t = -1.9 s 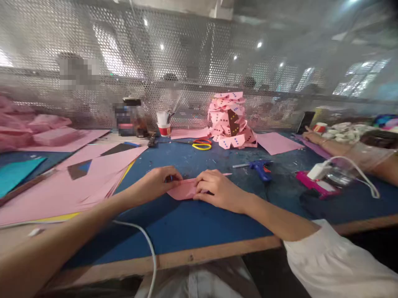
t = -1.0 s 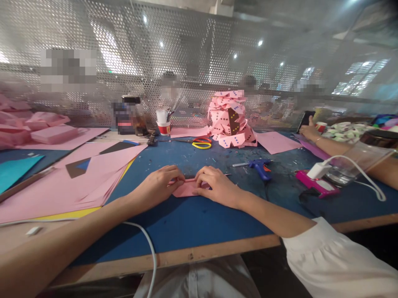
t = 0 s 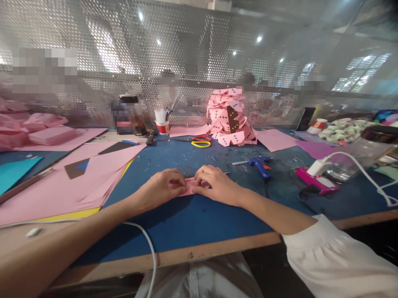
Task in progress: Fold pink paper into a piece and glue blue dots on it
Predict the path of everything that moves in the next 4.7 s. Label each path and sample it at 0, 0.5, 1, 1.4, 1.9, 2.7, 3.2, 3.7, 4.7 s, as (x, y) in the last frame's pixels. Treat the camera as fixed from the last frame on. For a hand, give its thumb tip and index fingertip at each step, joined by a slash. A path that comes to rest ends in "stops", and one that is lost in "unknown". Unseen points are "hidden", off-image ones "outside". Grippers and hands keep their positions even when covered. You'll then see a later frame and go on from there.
left hand: (186, 186)/(186, 191) (184, 185)/(183, 189) (181, 185)/(184, 186) (180, 195)/(190, 193) (177, 199)/(190, 193) stops
right hand: (192, 191)/(197, 187) (193, 190)/(196, 183) (194, 192)/(192, 188) (194, 193)/(191, 189) (195, 191)/(192, 189) (195, 191)/(191, 188) (195, 190)/(191, 189) (195, 191)/(191, 188) (195, 195)/(189, 192)

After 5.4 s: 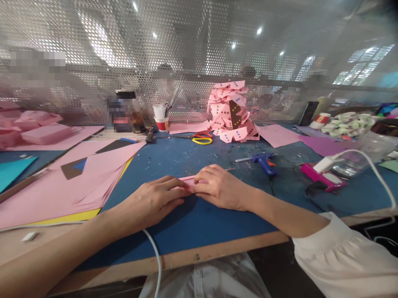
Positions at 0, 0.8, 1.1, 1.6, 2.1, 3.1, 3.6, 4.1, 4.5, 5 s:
left hand: (181, 199)/(192, 195) (181, 199)/(192, 196) (182, 198)/(191, 196) (190, 188)/(189, 194) (187, 188)/(189, 189) (180, 191)/(186, 192) (178, 192)/(187, 192) (174, 192)/(186, 192) (180, 182)/(188, 178) (190, 187)/(190, 176)
right hand: (199, 194)/(195, 192) (209, 190)/(208, 193) (211, 189)/(210, 192) (204, 186)/(202, 184) (203, 187)/(202, 184) (204, 186)/(201, 183) (203, 187)/(202, 184) (203, 187)/(202, 184) (204, 186)/(202, 184) (202, 183)/(199, 177)

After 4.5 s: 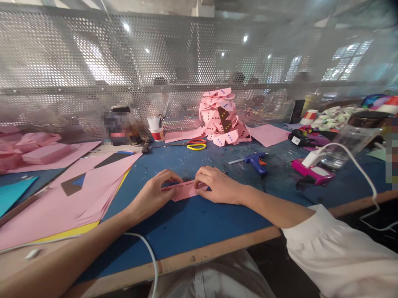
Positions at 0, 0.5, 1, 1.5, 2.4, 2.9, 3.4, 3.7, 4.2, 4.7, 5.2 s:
left hand: (175, 189)/(183, 183) (186, 192)/(186, 182) (181, 190)/(184, 183) (181, 185)/(184, 186) (178, 184)/(182, 188) stops
right hand: (199, 190)/(196, 188) (196, 187)/(193, 182) (199, 178)/(198, 179) (198, 178)/(197, 179) stops

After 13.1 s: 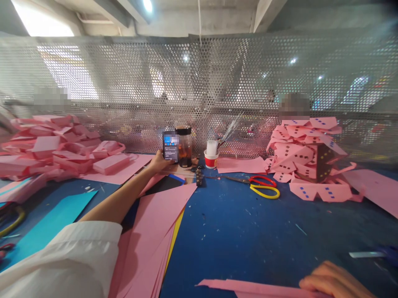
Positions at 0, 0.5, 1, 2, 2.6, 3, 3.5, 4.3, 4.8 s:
folded pink paper: hidden hidden outside outside (271, 283) (251, 266) (238, 223) (232, 202) (250, 224)
red and yellow scissors: (255, 185) (255, 185) (255, 185) (255, 185) (255, 185) (251, 183) (255, 183) (319, 264) (311, 276)
left hand: (177, 161)/(169, 151) (179, 160)/(175, 154) (162, 148)/(163, 150) outside/(276, 296) (254, 272)/(247, 267) (235, 258)/(229, 256) (227, 227)/(221, 227) (216, 216)/(213, 216) (240, 238)/(230, 234)

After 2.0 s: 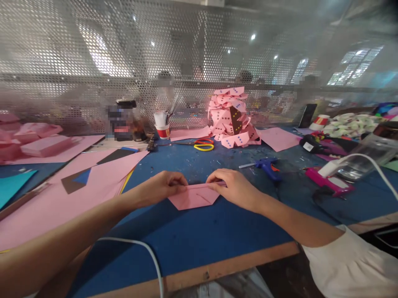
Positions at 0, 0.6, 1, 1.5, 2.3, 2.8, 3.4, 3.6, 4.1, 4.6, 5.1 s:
folded pink paper: (194, 195) (188, 189) (178, 185) (165, 161) (154, 145) (160, 151) (164, 154) (164, 154) stops
red and yellow scissors: (200, 145) (200, 145) (196, 145) (200, 146) (213, 172) (210, 179) (209, 181) stops
left hand: (188, 189)/(188, 192) (176, 184)/(175, 186) (165, 182)/(165, 185) (154, 163)/(155, 167) (140, 153)/(143, 157) (149, 157)/(151, 161) (154, 159)/(154, 163) (155, 159)/(155, 163) stops
right hand: (209, 185)/(208, 185) (211, 146)/(208, 147) (198, 149)/(198, 143) (199, 146)/(200, 140) (210, 180)/(213, 182) (208, 187)/(214, 187) (207, 189)/(214, 190) stops

